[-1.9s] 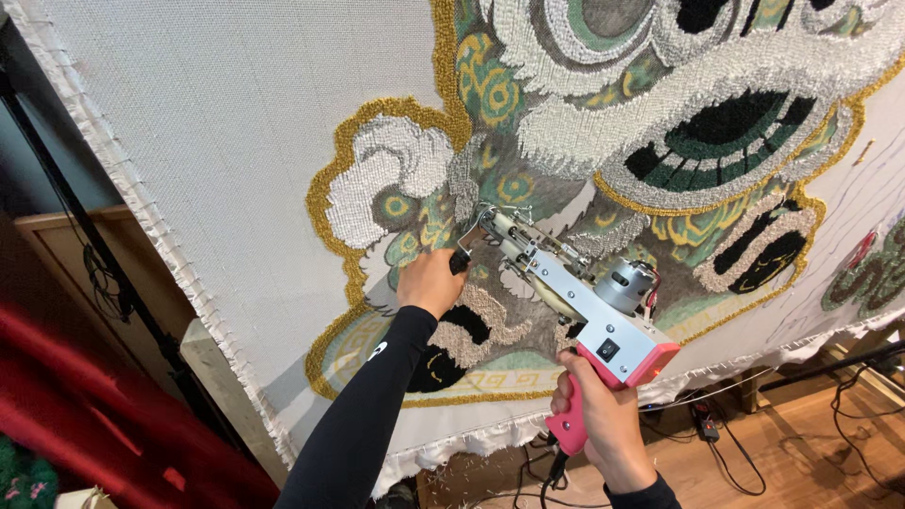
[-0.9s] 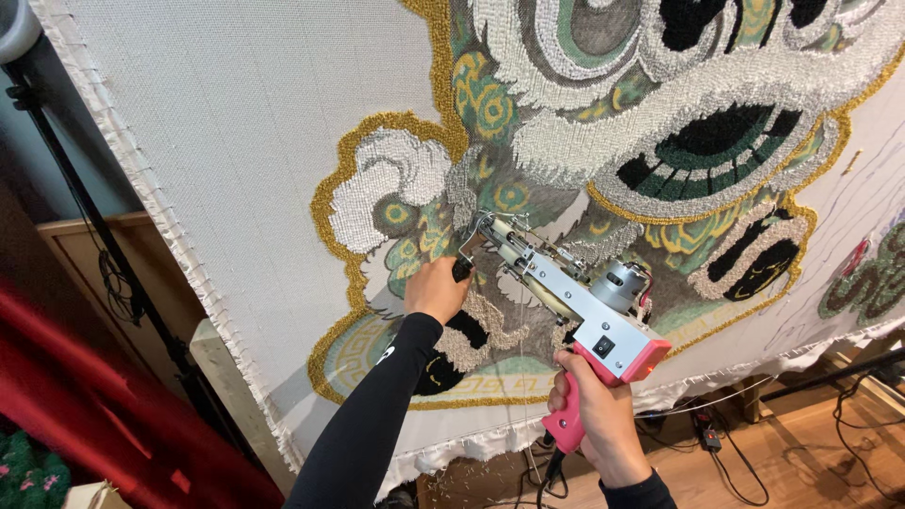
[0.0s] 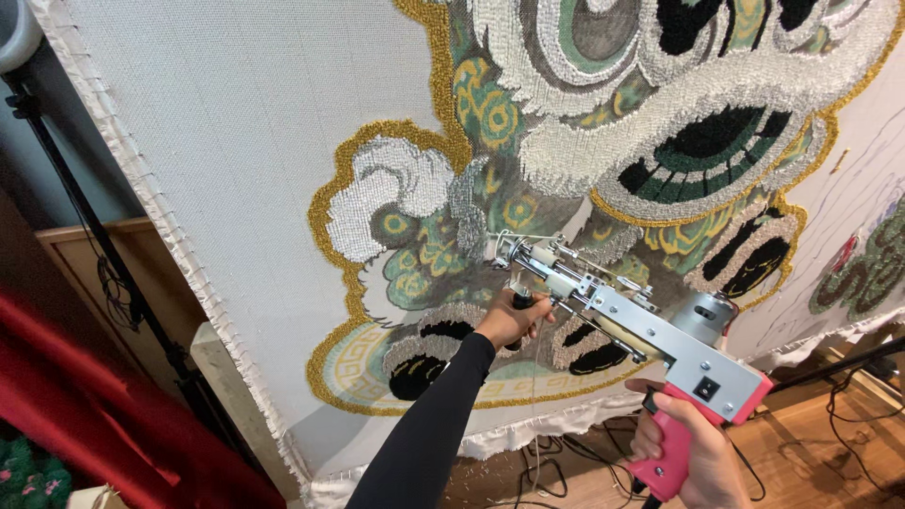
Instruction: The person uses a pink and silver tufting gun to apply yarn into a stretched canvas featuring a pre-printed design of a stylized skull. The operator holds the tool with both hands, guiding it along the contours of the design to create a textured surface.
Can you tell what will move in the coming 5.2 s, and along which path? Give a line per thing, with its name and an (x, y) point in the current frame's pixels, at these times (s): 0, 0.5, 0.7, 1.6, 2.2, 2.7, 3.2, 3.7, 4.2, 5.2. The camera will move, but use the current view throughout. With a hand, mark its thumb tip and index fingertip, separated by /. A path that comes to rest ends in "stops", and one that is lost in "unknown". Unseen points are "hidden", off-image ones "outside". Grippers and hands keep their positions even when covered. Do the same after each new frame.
pink and silver tufting gun: (662, 339) (662, 356) (653, 356) (623, 345) (584, 322) (578, 317) (571, 320) (566, 320) (572, 317) (575, 306)
left hand: (550, 302)/(551, 308) (548, 321)/(549, 324) (543, 326)/(546, 334) (518, 328)/(520, 335) (498, 308)/(487, 319) (486, 296)/(477, 311) (486, 292)/(477, 306) (487, 287)/(482, 300) (490, 286)/(478, 300) (489, 275)/(478, 291)
right hand: (661, 399)/(630, 387) (662, 416)/(631, 404) (655, 418)/(625, 406) (619, 395)/(594, 391) (571, 373)/(556, 369) (563, 366)/(551, 371) (554, 369)/(550, 370) (555, 371)/(553, 370) (556, 368)/(551, 369) (557, 359)/(549, 357)

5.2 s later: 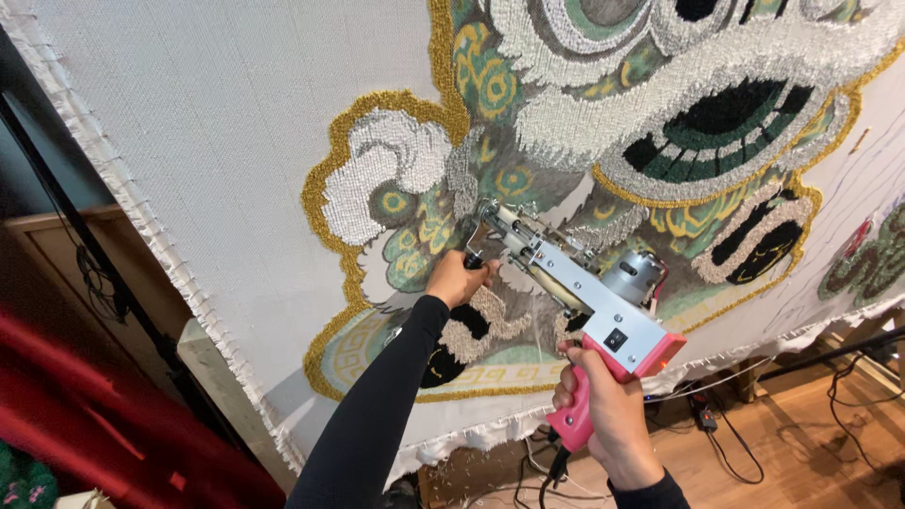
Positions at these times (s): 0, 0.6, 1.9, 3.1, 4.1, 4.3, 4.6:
pink and silver tufting gun: (591, 297) (667, 324) (643, 335) (592, 313) (685, 340) (688, 343) (673, 347)
left hand: (499, 264)/(486, 280) (555, 293)/(556, 293) (538, 317)/(540, 322) (511, 276)/(515, 287) (568, 300)/(563, 300) (570, 310)/(568, 307) (568, 322)/(567, 328)
right hand: (575, 354)/(566, 352) (670, 397)/(643, 377) (646, 400)/(617, 386) (588, 364)/(583, 363) (687, 409)/(655, 390) (689, 413)/(657, 396) (676, 417)/(645, 400)

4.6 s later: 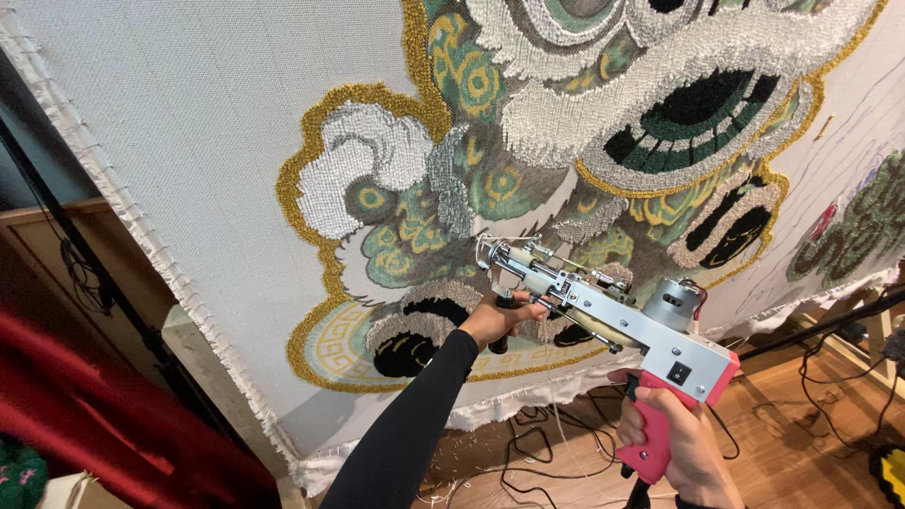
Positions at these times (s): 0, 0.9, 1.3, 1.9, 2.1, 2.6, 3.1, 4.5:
pink and silver tufting gun: (641, 328) (609, 304) (567, 300) (565, 293) (568, 287) (621, 289) (668, 303) (612, 296)
left hand: (541, 307)/(540, 313) (522, 291)/(514, 288) (498, 271)/(494, 268) (495, 260)/(494, 267) (493, 253)/(487, 257) (526, 270)/(524, 263) (557, 284)/(554, 290) (521, 288)/(524, 294)
right hand: (642, 394)/(614, 380) (608, 363)/(588, 352) (562, 351)/(555, 344) (557, 343)/(552, 342) (561, 338)/(555, 338) (619, 355)/(600, 343) (677, 375)/(644, 360) (615, 357)/(598, 345)

